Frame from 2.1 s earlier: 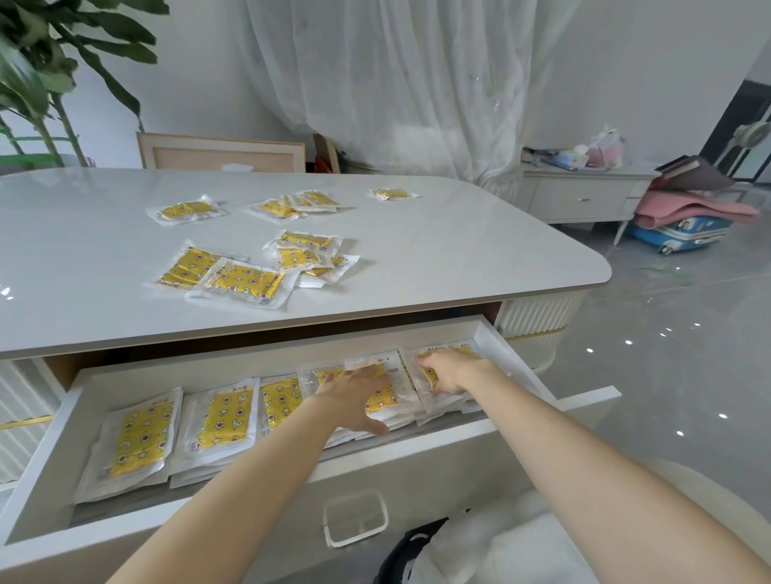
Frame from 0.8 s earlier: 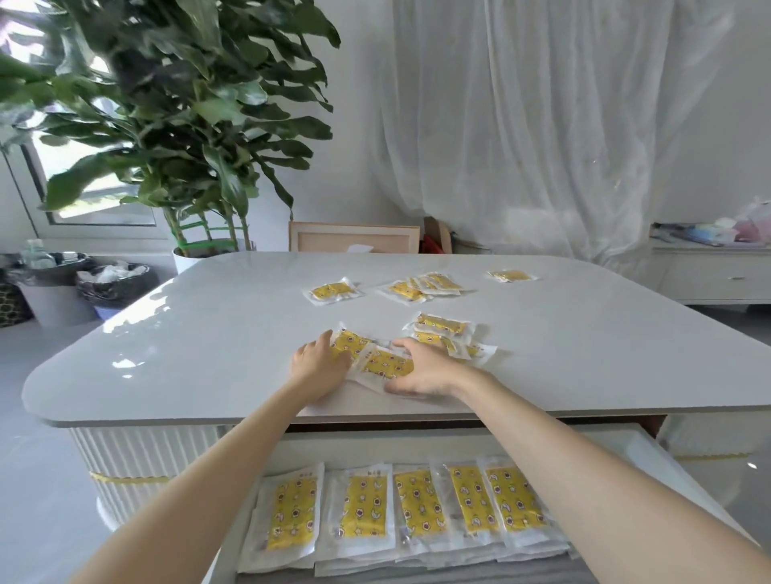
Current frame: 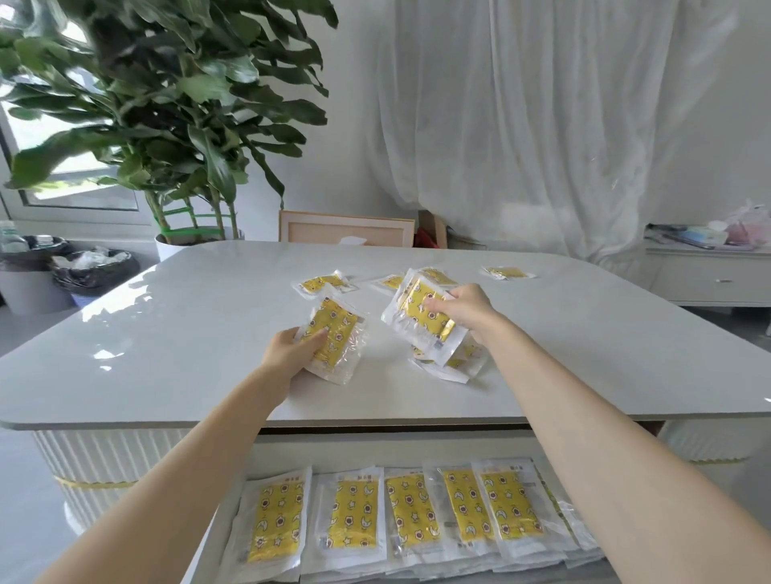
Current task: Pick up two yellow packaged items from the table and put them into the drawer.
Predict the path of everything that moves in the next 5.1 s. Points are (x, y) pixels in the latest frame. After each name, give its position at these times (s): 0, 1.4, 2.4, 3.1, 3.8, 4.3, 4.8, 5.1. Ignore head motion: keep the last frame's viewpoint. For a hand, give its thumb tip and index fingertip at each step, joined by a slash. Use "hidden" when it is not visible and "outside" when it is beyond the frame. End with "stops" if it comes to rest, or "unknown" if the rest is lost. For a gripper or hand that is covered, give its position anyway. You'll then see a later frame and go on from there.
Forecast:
yellow patterned packet: (334, 334) (311, 346) (274, 509) (274, 525) (260, 521) stops
yellow patterned packet: (428, 307) (402, 304) (416, 479) (380, 490) (433, 484) (422, 508) stops
yellow patterned packet: (406, 307) (375, 316) (382, 500) (342, 509) (359, 505) (358, 509) (357, 514) (352, 510)
left hand: (329, 333)/(328, 342) (307, 345)/(303, 341) (243, 499)/(245, 456) (263, 570)/(295, 471) (358, 574)/(377, 482) (381, 558)/(384, 474) (376, 541)/(384, 471) (391, 449)/(393, 421)
right hand: (421, 302)/(431, 309) (403, 285)/(417, 291) (414, 472)/(425, 470) (386, 484)/(389, 476) (449, 483)/(453, 465) (429, 538)/(404, 476) (430, 523)/(407, 480) (452, 431)/(436, 427)

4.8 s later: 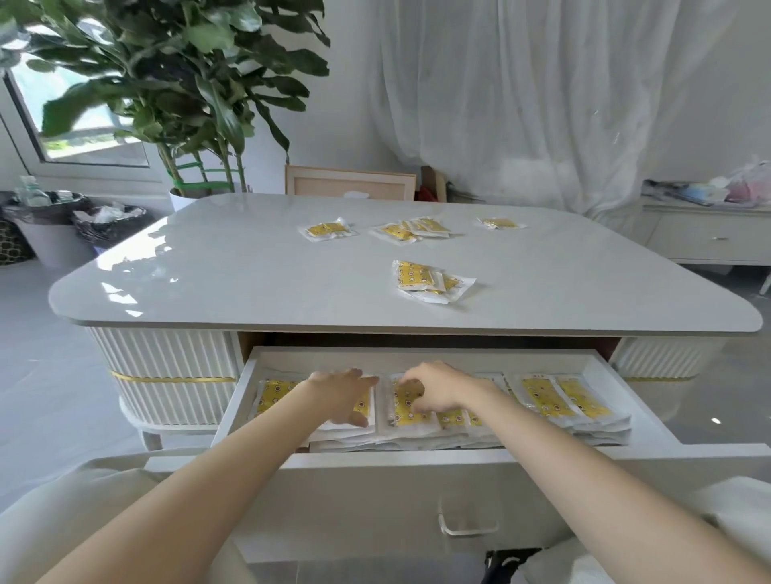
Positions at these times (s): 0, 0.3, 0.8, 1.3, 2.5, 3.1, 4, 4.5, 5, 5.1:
yellow patterned packet: (326, 230) (326, 230) (326, 230) (326, 230) (326, 230) (332, 226) (322, 259) (320, 278) stops
yellow patterned packet: (417, 276) (417, 276) (417, 276) (417, 276) (417, 276) (417, 276) (417, 276) (404, 292) (402, 283) (401, 274)
yellow patterned packet: (499, 224) (499, 224) (499, 224) (499, 224) (464, 235) (455, 243) (448, 257) (449, 254) (449, 254) hidden
yellow patterned packet: (428, 226) (428, 226) (428, 226) (428, 226) (420, 224) (406, 226) (385, 247) stops
yellow patterned packet: (398, 232) (398, 232) (398, 232) hidden (392, 222) (380, 229) (366, 262) stops
left hand: (369, 420)/(376, 374) (379, 343)/(382, 327) (384, 242)/(389, 225) (430, 215)/(432, 202) (401, 240)/(402, 241) (349, 233)/(347, 225) (332, 280)/(329, 276) (327, 274)/(310, 264) (326, 297)/(298, 274) (314, 294)/(300, 282)
right hand: (412, 408)/(395, 380) (429, 332)/(417, 332) (466, 238)/(456, 227) (474, 231)/(483, 221) (431, 229)/(433, 222) (383, 231)/(396, 220) (383, 258)/(376, 245) (388, 296)/(401, 277) (396, 296)/(407, 252) (396, 279)/(419, 249)

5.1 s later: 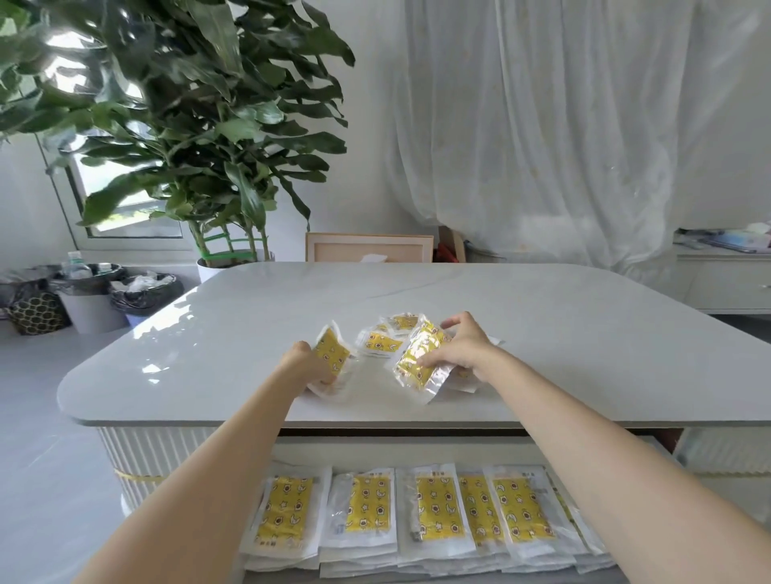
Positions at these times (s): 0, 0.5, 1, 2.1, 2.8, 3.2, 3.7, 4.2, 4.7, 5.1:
yellow patterned packet: (331, 354) (373, 314) (388, 322) (390, 322) (376, 352) (380, 461) (440, 493) (468, 491) (474, 494) (423, 487)
yellow patterned packet: (420, 355) (417, 318) (398, 317) (394, 318) (382, 343) (387, 445) (445, 480) (473, 483) (483, 478) (493, 484)
yellow patterned packet: hidden hidden hidden (456, 339) (450, 344) (478, 476) (558, 501) (571, 497) (571, 514) (571, 514)
left hand: (327, 380)/(313, 366) (369, 323)/(373, 326) (411, 338)/(405, 326) (395, 323)/(390, 321) (382, 357)/(372, 351) (381, 462)/(376, 456) (444, 494)/(428, 489) (466, 495)/(462, 498) (486, 497)/(482, 501) (433, 489)/(426, 498)
right hand: (415, 364)/(438, 328) (431, 307)/(429, 308) (407, 302)/(433, 288) (443, 352)/(463, 330) (459, 334)/(464, 316) (479, 466)/(480, 419) (575, 494)/(579, 480) (579, 496)/(593, 482) (504, 474)/(521, 488) (519, 498)/(528, 466)

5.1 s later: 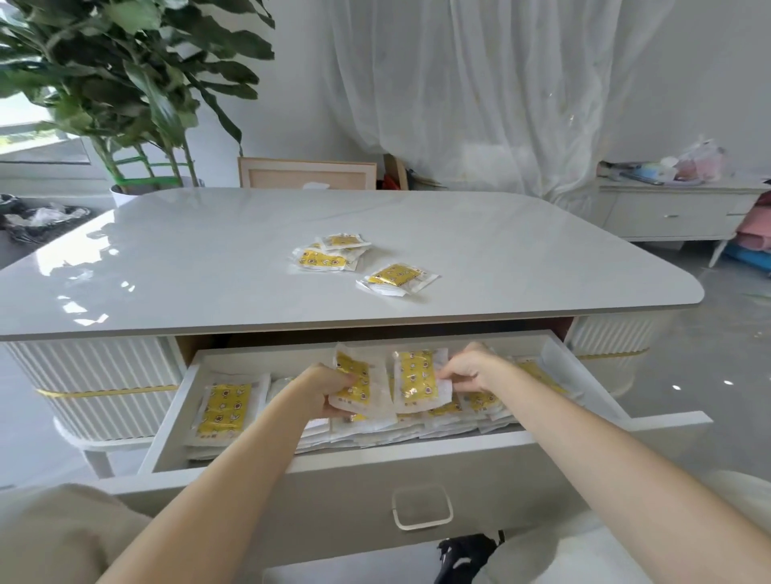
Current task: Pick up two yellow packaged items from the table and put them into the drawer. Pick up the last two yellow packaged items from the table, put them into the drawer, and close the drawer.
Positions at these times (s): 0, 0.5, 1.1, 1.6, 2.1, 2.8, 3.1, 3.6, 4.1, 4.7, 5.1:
yellow patterned packet: (353, 380) (354, 397) (359, 401) (352, 396) stops
yellow patterned packet: (417, 377) (414, 389) (411, 392) (417, 391) stops
yellow patterned packet: (396, 277) (396, 277) (396, 277) (396, 277) (389, 280) (387, 269) (389, 270) (399, 263) (393, 243) (335, 211) (360, 214)
yellow patterned packet: (343, 241) (343, 241) (343, 241) (343, 241) (343, 241) (346, 240) (346, 243) (357, 236) (347, 198) (292, 224) (306, 219)
yellow patterned packet: (337, 249) (337, 249) (337, 249) (337, 249) (337, 249) (342, 254) (341, 259) (340, 255) (326, 230) (267, 255) (237, 230)
left hand: (361, 379)/(355, 389) (347, 407)/(338, 362) (357, 420)/(370, 378) (349, 369)/(360, 349) (311, 278)/(317, 258) (345, 235)/(326, 238) (356, 244)/(329, 236) (351, 230)/(333, 208) (331, 200)/(321, 203) (287, 220)/(277, 233) (286, 249)/(287, 259)
right hand: (435, 381)/(446, 359) (434, 375)/(423, 348) (420, 407)/(404, 374) (416, 366)/(403, 360) (394, 279)/(394, 270) (366, 273)/(373, 264) (371, 263)/(393, 252) (388, 271)/(406, 256) (380, 231)/(384, 244) (314, 199)/(311, 213) (330, 203)/(332, 215)

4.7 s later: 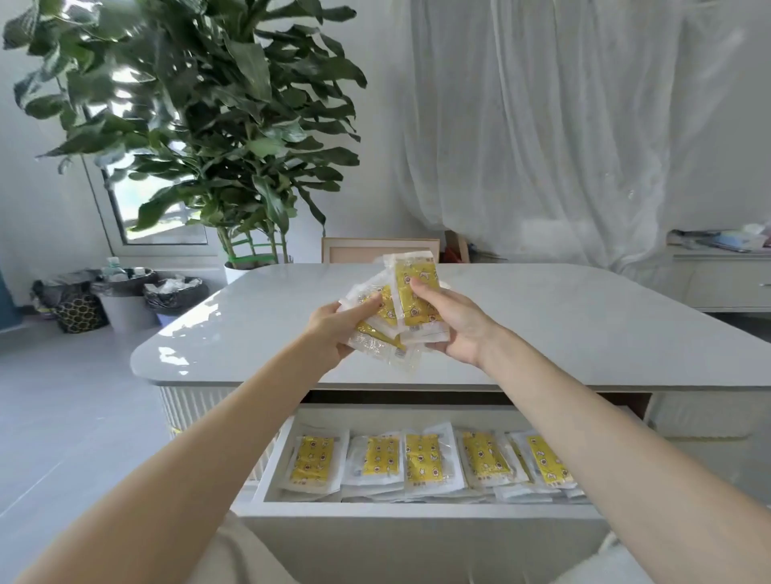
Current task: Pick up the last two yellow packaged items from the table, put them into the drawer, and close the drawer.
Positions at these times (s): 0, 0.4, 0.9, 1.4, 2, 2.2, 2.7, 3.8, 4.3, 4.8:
yellow patterned packet: (417, 290) (435, 293) (421, 351) (432, 430) (443, 436) (445, 432) (454, 428) (460, 435) (437, 438) (447, 452)
yellow patterned packet: (385, 302) (396, 299) (394, 372) (421, 467) (434, 471) (436, 465) (433, 454) (397, 456) (398, 463) (400, 456)
yellow patterned packet: (375, 329) (367, 310) (335, 380) (347, 456) stops
left hand: (383, 300)/(373, 309) (383, 323)/(383, 331) (319, 373)/(312, 375) (319, 457)/(323, 457) (364, 486)/(364, 439) (351, 485)/(361, 440) (412, 436)/(408, 435) (382, 457)/(366, 428) (405, 494)/(416, 442) (406, 496)/(419, 440)
right hand: (405, 285)/(400, 294) (416, 286)/(416, 295) (409, 354)/(409, 359) (415, 439)/(422, 440) (428, 440)/(439, 441) (432, 436)/(442, 436) (441, 429)/(442, 430) (445, 434)/(467, 429) (457, 448)/(456, 441) (470, 460)/(471, 407)

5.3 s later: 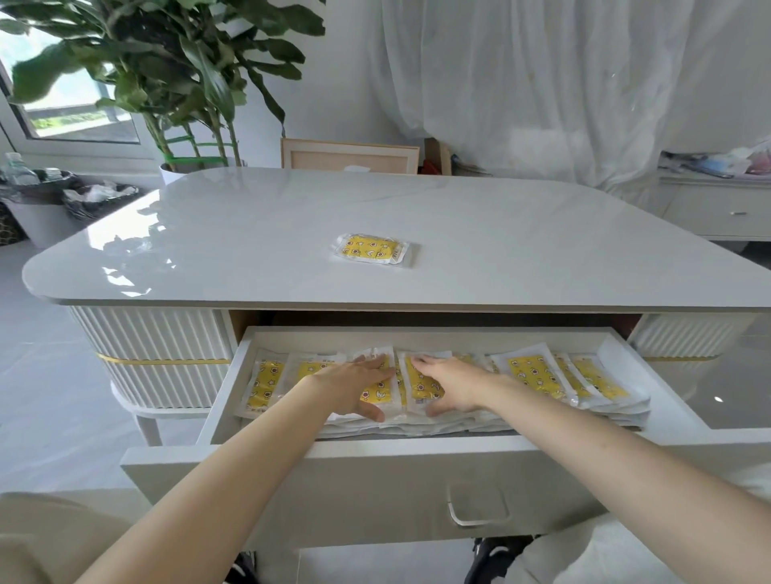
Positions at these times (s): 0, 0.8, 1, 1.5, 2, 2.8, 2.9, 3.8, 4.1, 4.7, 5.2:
yellow patterned packet: (371, 248) (371, 248) (371, 248) (362, 247) (367, 270) (454, 256) (454, 259) (530, 372) (582, 363) (596, 369) (586, 371)
yellow patterned packet: hidden hidden hidden hidden (380, 245) (391, 256) (389, 258) (457, 376) (488, 368) (501, 379) (499, 383)
left hand: (384, 415)/(396, 362) (352, 304)/(354, 290) (339, 276)/(342, 261) (329, 252)/(324, 229) (332, 245)/(336, 229) (401, 263)/(374, 256) (401, 267)/(375, 261) (450, 375)/(445, 374) (475, 375)/(480, 372) (503, 400)/(505, 351) (499, 404)/(508, 371)
right hand: (425, 410)/(411, 351) (421, 291)/(405, 284) (404, 273)/(397, 251) (369, 254)/(365, 249) (368, 285)/(394, 262) (459, 265)/(454, 262) (457, 270)/(456, 267) (543, 365)/(540, 365) (594, 365)/(595, 360) (622, 378)/(620, 362) (599, 384)/(576, 363)

